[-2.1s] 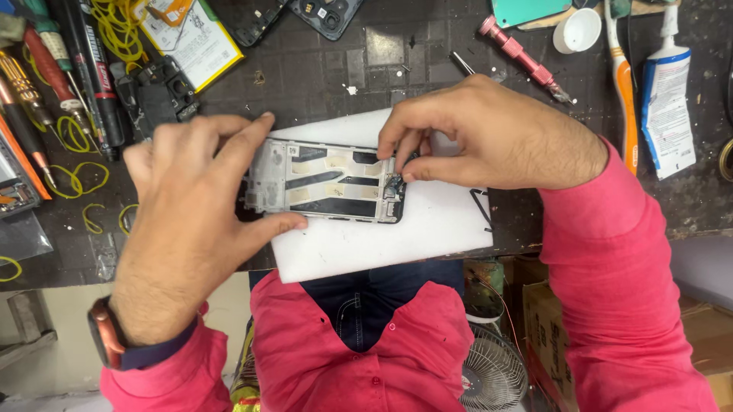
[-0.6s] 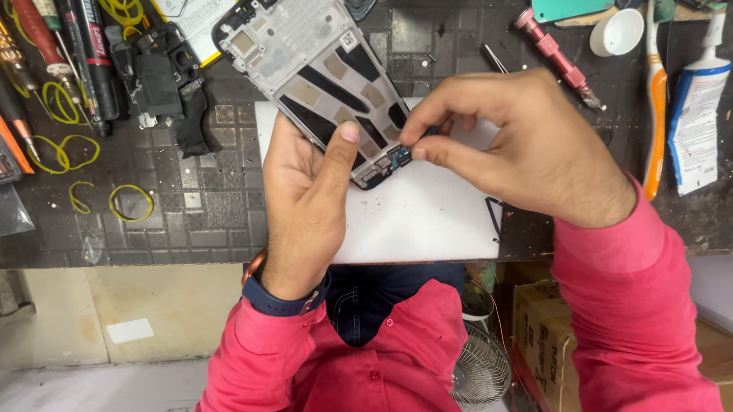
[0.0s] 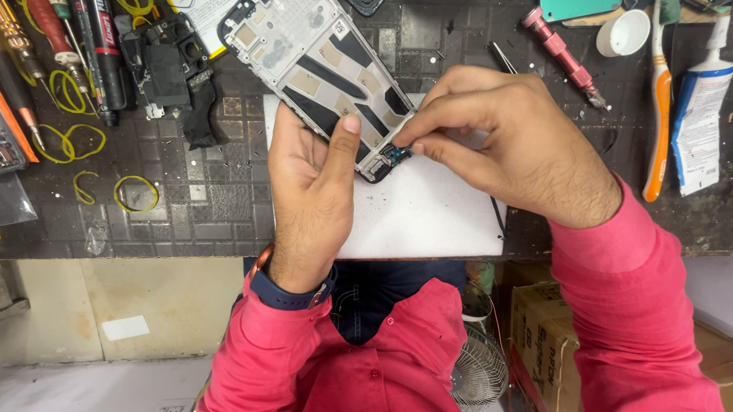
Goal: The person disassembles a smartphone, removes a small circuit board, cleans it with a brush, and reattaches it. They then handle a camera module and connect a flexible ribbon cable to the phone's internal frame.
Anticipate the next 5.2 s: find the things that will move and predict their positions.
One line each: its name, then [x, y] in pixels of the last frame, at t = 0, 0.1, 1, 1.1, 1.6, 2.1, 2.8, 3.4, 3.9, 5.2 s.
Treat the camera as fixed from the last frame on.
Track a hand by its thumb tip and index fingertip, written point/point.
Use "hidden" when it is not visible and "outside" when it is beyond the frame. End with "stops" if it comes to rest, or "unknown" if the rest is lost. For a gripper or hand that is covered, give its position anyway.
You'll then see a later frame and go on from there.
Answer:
left hand: [353, 118]/[336, 84] [353, 121]/[336, 79] [367, 154]/[330, 79] [367, 154]/[329, 79] [372, 155]/[327, 78] [381, 169]/[324, 81] [381, 168]/[323, 87] [384, 171]/[332, 92] [390, 160]/[341, 93] [381, 164]/[324, 80]
right hand: [418, 148]/[401, 134] [416, 149]/[400, 132] [418, 152]/[400, 138] [420, 152]/[400, 138] [418, 153]/[396, 139] [418, 152]/[429, 114] [414, 148]/[429, 116] [413, 148]/[428, 116] [415, 147]/[434, 114] [420, 165]/[424, 106]

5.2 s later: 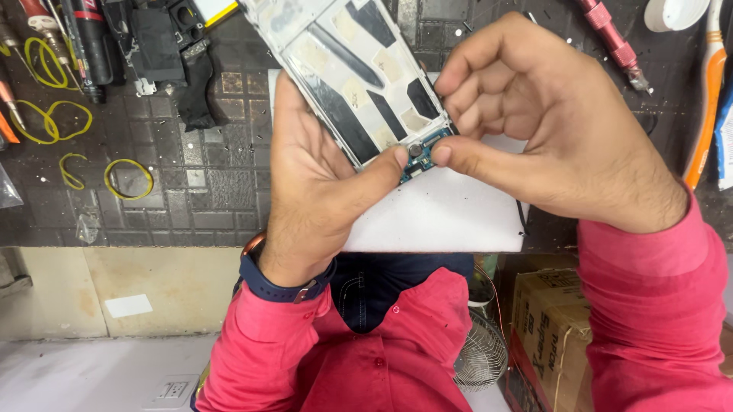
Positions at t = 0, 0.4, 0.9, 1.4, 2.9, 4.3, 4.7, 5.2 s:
silver phone internal frame: [341, 59] [367, 60] [392, 53] [403, 52] [403, 81] [345, 60] [354, 61] [364, 60]
small blue circuit board: [421, 156] [441, 159] [446, 163] [451, 157] [426, 182] [447, 172] stops
left hand: [397, 155]/[333, 55] [412, 167]/[357, 72] [412, 158]/[382, 43] [402, 160]/[400, 80] [408, 174]/[407, 85] [407, 182]/[326, 45] [419, 194]/[331, 59] [428, 188]/[407, 129]
right hand: [441, 158]/[450, 90] [461, 139]/[467, 74] [444, 203]/[445, 117] [458, 187]/[461, 108] [442, 191]/[438, 184] [471, 192]/[462, 56] [471, 177]/[455, 157] [475, 170]/[450, 148]

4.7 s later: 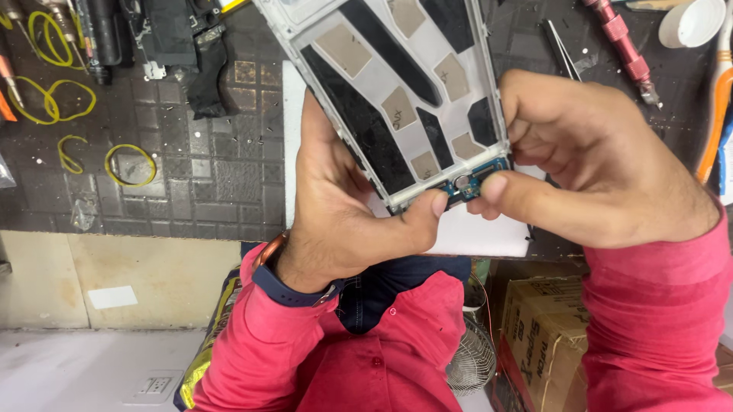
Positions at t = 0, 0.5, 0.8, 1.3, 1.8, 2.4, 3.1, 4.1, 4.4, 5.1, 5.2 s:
silver phone internal frame: [378, 63] [387, 62] [386, 60] [405, 62] [417, 64] [417, 64] [394, 57] [479, 106] [484, 155] [459, 150] [453, 152]
small blue circuit board: [467, 184] [470, 181] [464, 179] [481, 175] [477, 189] [488, 174] [468, 187] [407, 204] [402, 204] [371, 169] [371, 169]
white foam pad: [451, 223] [451, 223] [451, 223] [451, 223] [451, 223] [451, 223] [451, 223] [451, 223] [451, 223] [437, 89] [425, 92]
left hand: [434, 202]/[350, 59] [442, 197]/[425, 136] [434, 191]/[434, 171] [452, 185]/[451, 156] [453, 189]/[453, 153] [456, 195]/[452, 166] [435, 187]/[437, 138] [389, 181]/[408, 86] [401, 163]/[446, 105] [391, 182]/[367, 101] [373, 187]/[335, 106]
right hand: [490, 189]/[474, 168] [494, 182]/[469, 158] [485, 184]/[476, 167] [501, 180]/[469, 144] [496, 184]/[462, 147] [477, 184]/[449, 135] [580, 150]/[537, 107] outside/[721, 46] outside/[718, 36] [507, 150]/[525, 83] [475, 169]/[490, 94]

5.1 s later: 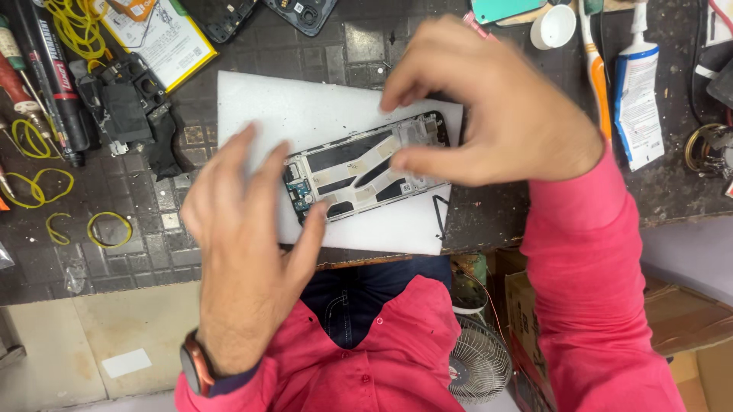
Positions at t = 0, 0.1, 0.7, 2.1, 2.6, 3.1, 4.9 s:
small blue circuit board: [301, 199] [302, 199] [308, 189] [307, 177] stops
white foam pad: [332, 126] [329, 130] [329, 133] [352, 173] stops
left hand: [324, 207]/[283, 146] [313, 214]/[261, 154] [318, 214]/[260, 161] [304, 184]/[286, 152] [305, 178]/[284, 143] [302, 179]/[286, 152] [304, 185]/[289, 163]
right hand: [406, 162]/[400, 108] [394, 182]/[383, 121] [390, 206]/[372, 127] outside unknown

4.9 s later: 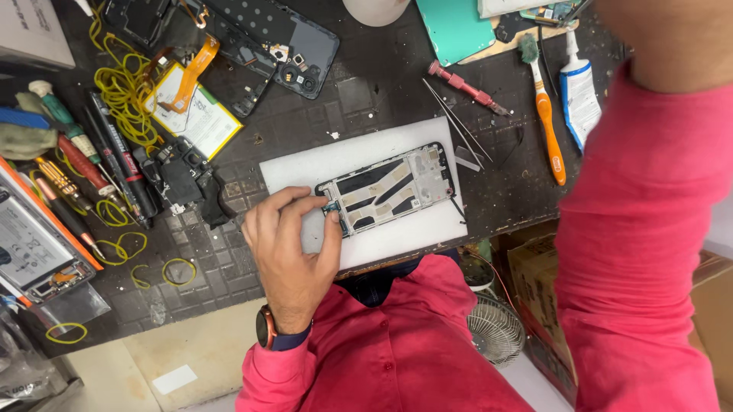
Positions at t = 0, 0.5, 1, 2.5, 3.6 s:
dark phone back cover: [277, 40] [277, 40] [277, 40] [292, 64] [325, 77]

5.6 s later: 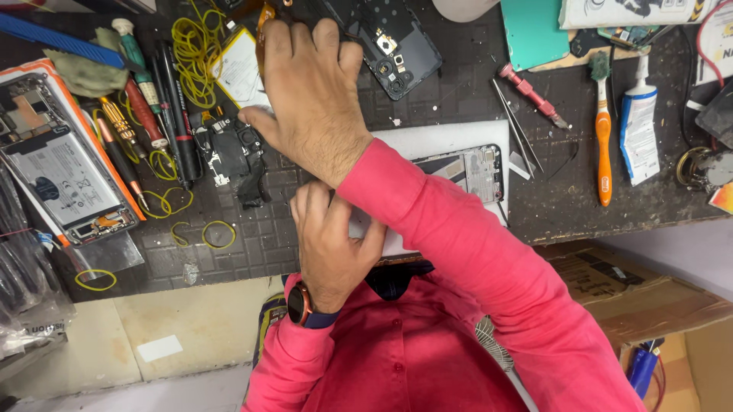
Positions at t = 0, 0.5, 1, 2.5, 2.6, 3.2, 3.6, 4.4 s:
yellow-edged phone battery: [243, 71] [254, 33] hidden [230, 82] stops
orange ribbon cable: [265, 21] [215, 50] hidden hidden hidden hidden hidden hidden
small black camera module: hidden hidden hidden hidden hidden [341, 36] [345, 40] [336, 50]
left hand: [384, 210]/[358, 184] [376, 206]/[368, 192] [374, 201]/[366, 190] [376, 197]/[367, 185] [376, 198]/[367, 186] [346, 163]/[323, 140] [340, 77]/[311, 32] [330, 68]/[322, 48]
right hand: [248, 110]/[268, 36] [263, 31]/[264, 14] unknown

